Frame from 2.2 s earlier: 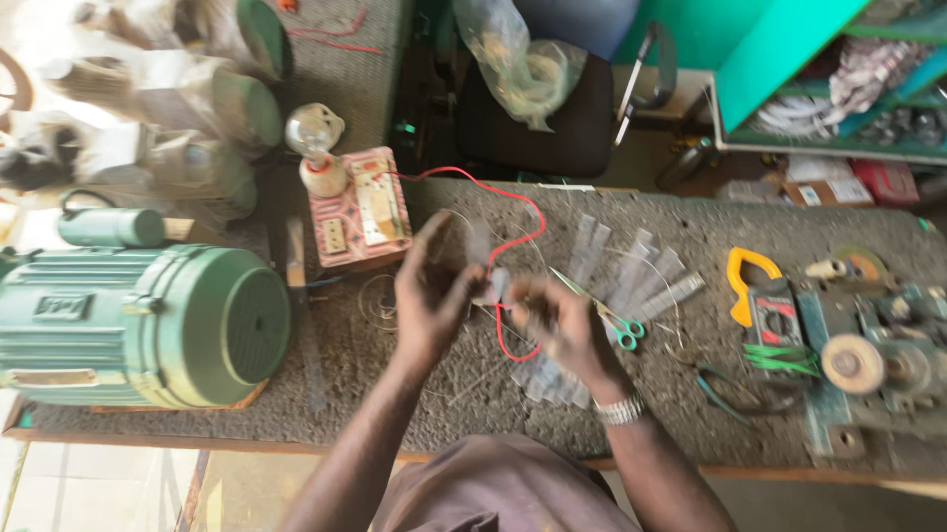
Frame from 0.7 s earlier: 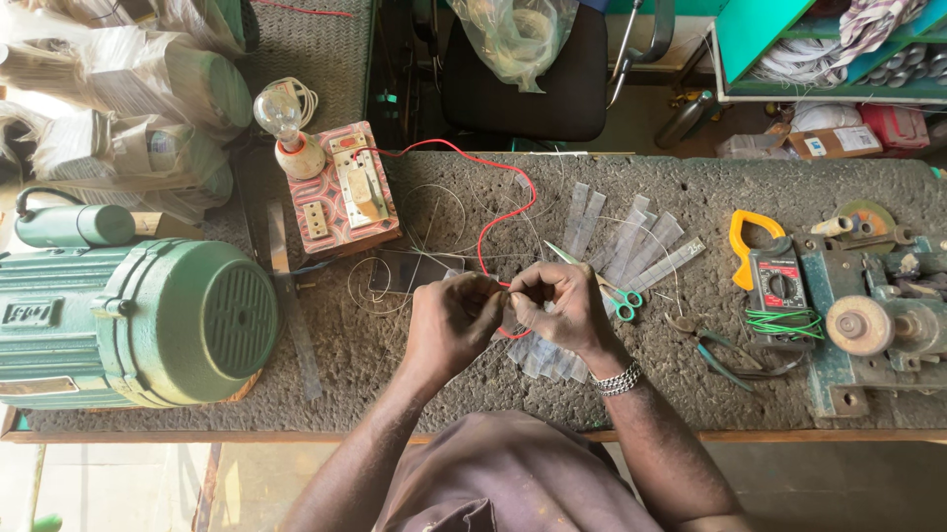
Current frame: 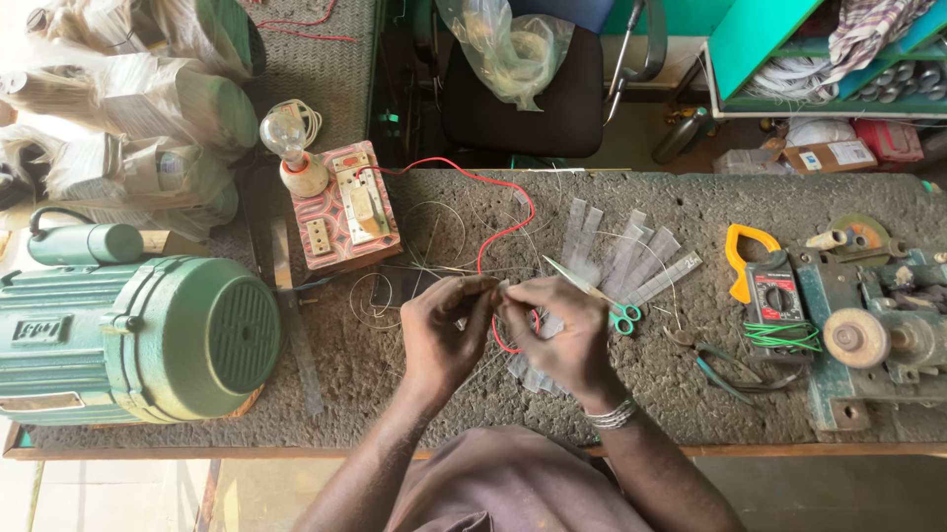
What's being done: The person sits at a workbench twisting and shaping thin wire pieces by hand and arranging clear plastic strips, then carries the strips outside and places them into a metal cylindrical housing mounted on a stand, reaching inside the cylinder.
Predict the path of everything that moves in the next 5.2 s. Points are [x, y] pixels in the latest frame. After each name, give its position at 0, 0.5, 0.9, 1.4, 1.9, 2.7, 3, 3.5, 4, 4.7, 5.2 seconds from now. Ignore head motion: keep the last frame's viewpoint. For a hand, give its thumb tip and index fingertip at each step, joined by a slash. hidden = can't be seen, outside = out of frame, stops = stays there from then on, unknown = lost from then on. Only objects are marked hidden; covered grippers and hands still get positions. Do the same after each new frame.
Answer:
green-handled scissors: [601, 300] [601, 300] [601, 300] [601, 300] [601, 300] [601, 300] [601, 300] [601, 300] [601, 300] [601, 300] [583, 286]
clear plastic strip: [496, 303] [480, 385] [472, 371] [500, 314] [503, 319] [434, 329] [471, 321] [490, 386] [496, 390] [608, 256] hidden
left hand: [493, 295]/[495, 283] [498, 308]/[499, 296] [479, 298]/[480, 292] [504, 301]/[503, 294] [506, 305]/[507, 295] [508, 307]/[510, 306] [499, 295]/[495, 298] [502, 306]/[507, 295] [508, 309]/[502, 303] [532, 340]/[530, 308] [545, 353]/[542, 310]
right hand: [510, 306]/[511, 290] [510, 304]/[515, 296] [563, 288]/[556, 294] [519, 300]/[521, 297] [536, 303]/[536, 307] [534, 316]/[540, 315] [537, 316]/[535, 306] [517, 304]/[523, 300] [518, 299]/[523, 300] [635, 203]/[627, 210] [585, 297]/[594, 284]

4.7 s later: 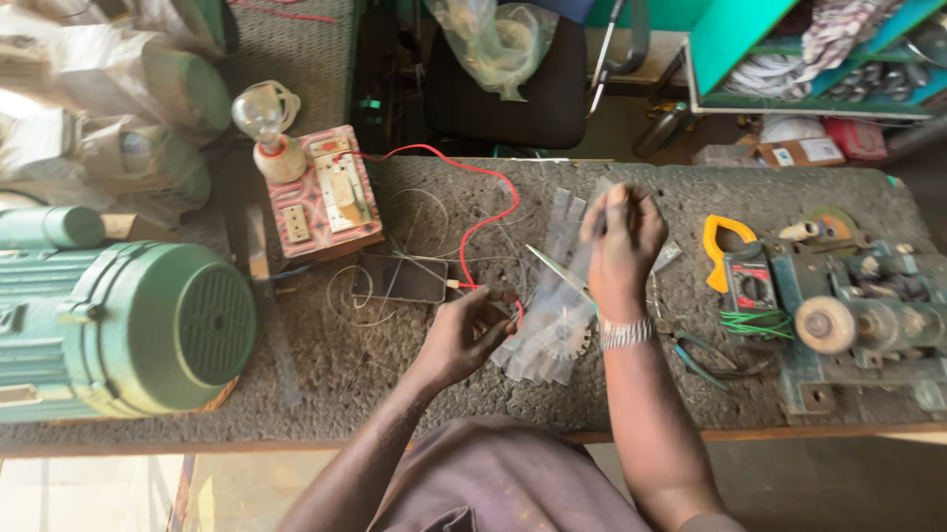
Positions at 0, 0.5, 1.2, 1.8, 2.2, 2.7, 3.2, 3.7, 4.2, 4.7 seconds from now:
green-handled scissors: [573, 282] [566, 275] [590, 262] [559, 278] [588, 283] stops
clear plastic strip: hidden hidden hidden hidden hidden [518, 249] [490, 321] [484, 329] [482, 327] [468, 330]
left hand: [516, 328]/[513, 296] [528, 341]/[525, 299] [537, 344]/[525, 294] [328, 348]/[286, 330] [341, 328]/[340, 304] [475, 325]/[452, 298] [501, 276]/[502, 267] [497, 289]/[499, 292] [495, 294]/[495, 294] [478, 284]/[481, 282]
right hand: [618, 190]/[611, 197] [567, 286]/[577, 273] [591, 267]/[593, 262] [558, 284]/[563, 268] [477, 306]/[477, 293] [507, 248]/[490, 255] [513, 297]/[509, 270] [514, 299]/[516, 291] [509, 300]/[507, 290] [529, 293]/[526, 288]

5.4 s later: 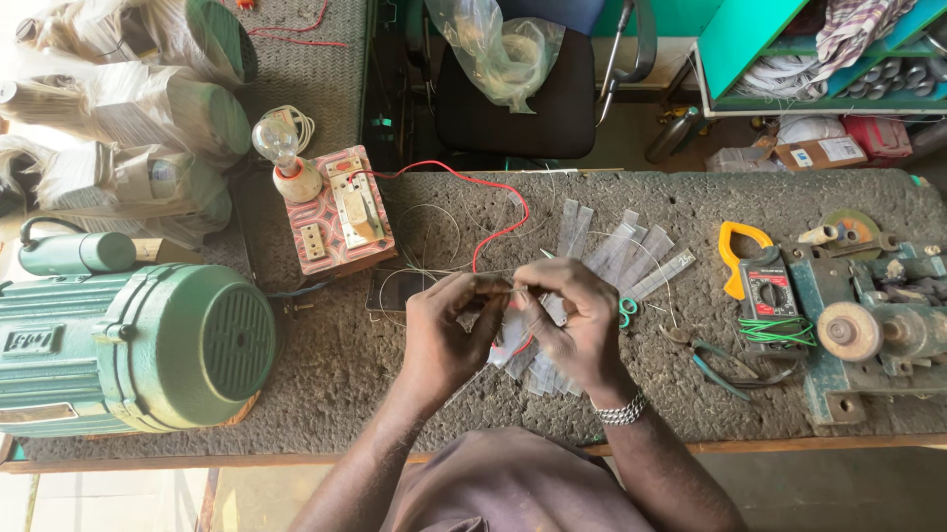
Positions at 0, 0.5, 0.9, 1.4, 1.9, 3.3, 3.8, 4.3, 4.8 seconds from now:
clear plastic strip: [507, 325] [506, 344] [477, 318] [508, 337] [513, 337] hidden hidden hidden hidden
clear plastic strip: hidden hidden hidden hidden hidden [502, 321] [494, 288] [495, 296] [500, 318]
left hand: [501, 298]/[502, 286] [505, 307]/[505, 296] [480, 294]/[479, 291] [502, 298]/[505, 287] [513, 309]/[506, 297] [496, 299]/[498, 291] [496, 299]/[498, 302] [502, 313]/[499, 311] [497, 300]/[496, 297]
right hand: [518, 295]/[522, 279] [522, 306]/[526, 301] [544, 282]/[545, 283] [519, 299]/[525, 294] [524, 296]/[530, 296] [520, 296]/[520, 287] [512, 305]/[510, 298] [516, 318]/[512, 308] [519, 315]/[521, 301]

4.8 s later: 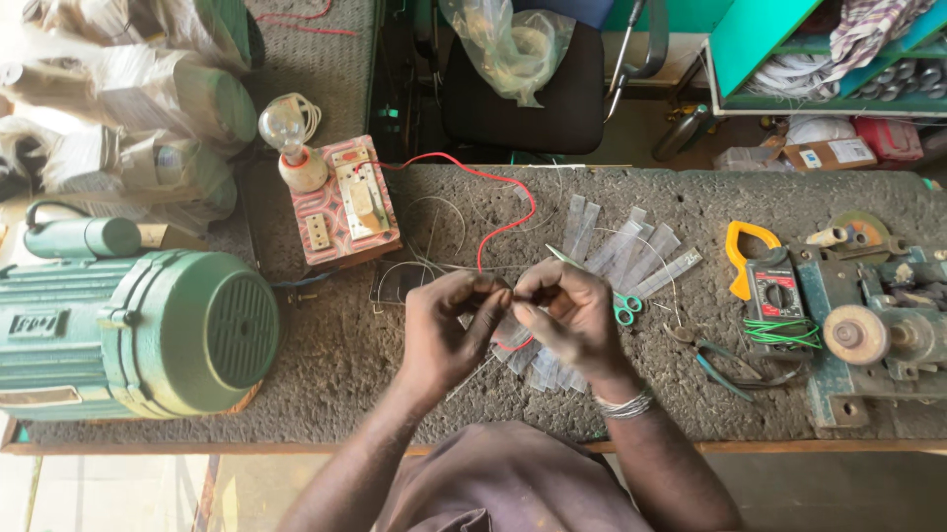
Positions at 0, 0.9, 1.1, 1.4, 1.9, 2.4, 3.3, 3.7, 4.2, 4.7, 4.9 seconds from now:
green-handled scissors: [607, 293] [607, 293] [607, 293] [607, 293] [607, 293] [607, 293] [607, 293] [592, 278] [705, 312] [712, 324] [714, 329]
bunch of clear plastic strips: [620, 269] [620, 269] [620, 269] [620, 269] [620, 269] [620, 269] [620, 269] [620, 269] [620, 269] [620, 299] [614, 295]
clear plastic strip: [506, 313] [507, 279] [505, 278] [502, 286] [495, 286] [513, 316] [515, 334] [488, 336] [588, 290] hidden hidden
left hand: [504, 294]/[503, 292] [507, 307]/[508, 295] [507, 310]/[507, 299] [492, 316]/[493, 303] [501, 308]/[504, 302] [510, 312]/[507, 300] [525, 340]/[519, 330] [514, 309]/[505, 309] [575, 326]/[573, 319] [582, 316]/[572, 311] [583, 336]/[558, 312]
right hand: [525, 311]/[528, 296] [519, 301]/[525, 295] [522, 309]/[531, 303] [552, 298]/[556, 300] [529, 305]/[533, 298] [516, 309]/[522, 300] [631, 250]/[626, 247] [590, 288]/[596, 273] [692, 313]/[703, 291] [631, 286]/[623, 280] [639, 320]/[604, 270]

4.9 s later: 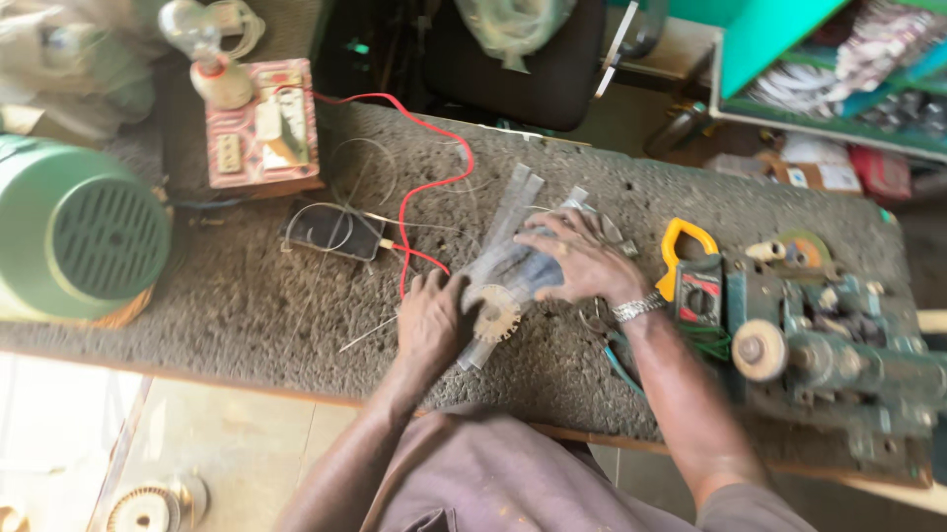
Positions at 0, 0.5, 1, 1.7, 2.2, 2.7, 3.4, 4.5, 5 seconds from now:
bunch of clear plastic strips: [518, 269] [518, 272] [524, 276] [536, 289] [675, 235] [234, 342] [46, 482] [86, 370] [271, 368]
bunch of thin wire-like offcuts: [348, 211] [348, 211] [348, 211] [348, 211] [348, 211] [348, 211] [355, 235] [343, 312] [357, 304]
left hand: [483, 306]/[463, 278] [497, 347]/[462, 277] [494, 346]/[460, 288] [487, 353]/[453, 295] [555, 347]/[532, 284] [236, 334]/[275, 312] [88, 437]/[142, 428] [148, 356]/[176, 356] [296, 369]/[286, 311]
right hand: [545, 300]/[518, 243] [530, 298]/[494, 254] [525, 297]/[514, 265] [538, 293]/[535, 288] [671, 232]/[663, 227] [437, 269]/[433, 239] [314, 207]/[328, 146] [296, 311]/[284, 300] [347, 343]/[359, 293]

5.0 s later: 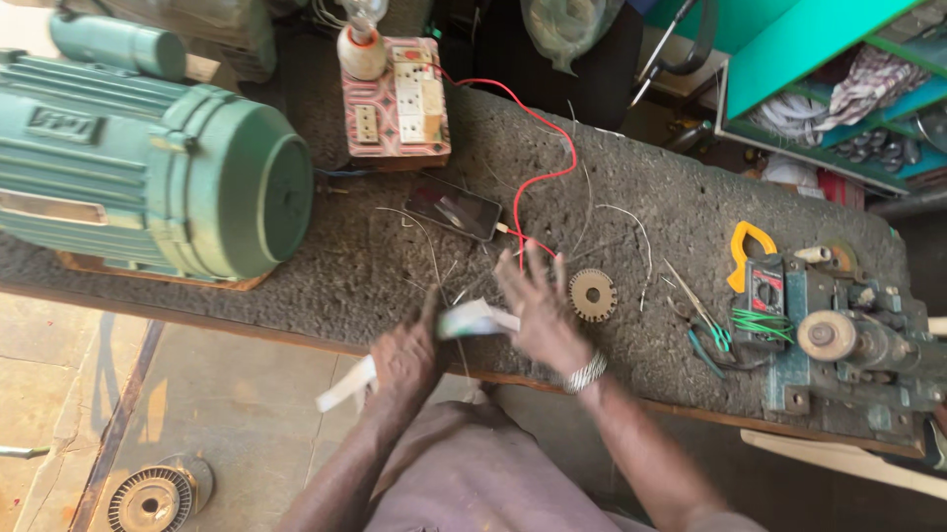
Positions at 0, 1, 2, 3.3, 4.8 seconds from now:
bunch of clear plastic strips: [436, 334] [395, 315] [299, 334] [355, 310] [329, 321]
bunch of thin wire-like offcuts: [466, 281] [462, 264] [423, 275] [455, 255] [674, 201]
left hand: [436, 338]/[431, 282] [398, 319]/[395, 320] [312, 331]/[325, 315] [365, 311]/[379, 300] [345, 312]/[368, 330]
right hand: [490, 315]/[501, 269] [464, 265]/[521, 212] [434, 291]/[438, 283] [470, 250]/[477, 253] [700, 172]/[701, 212]

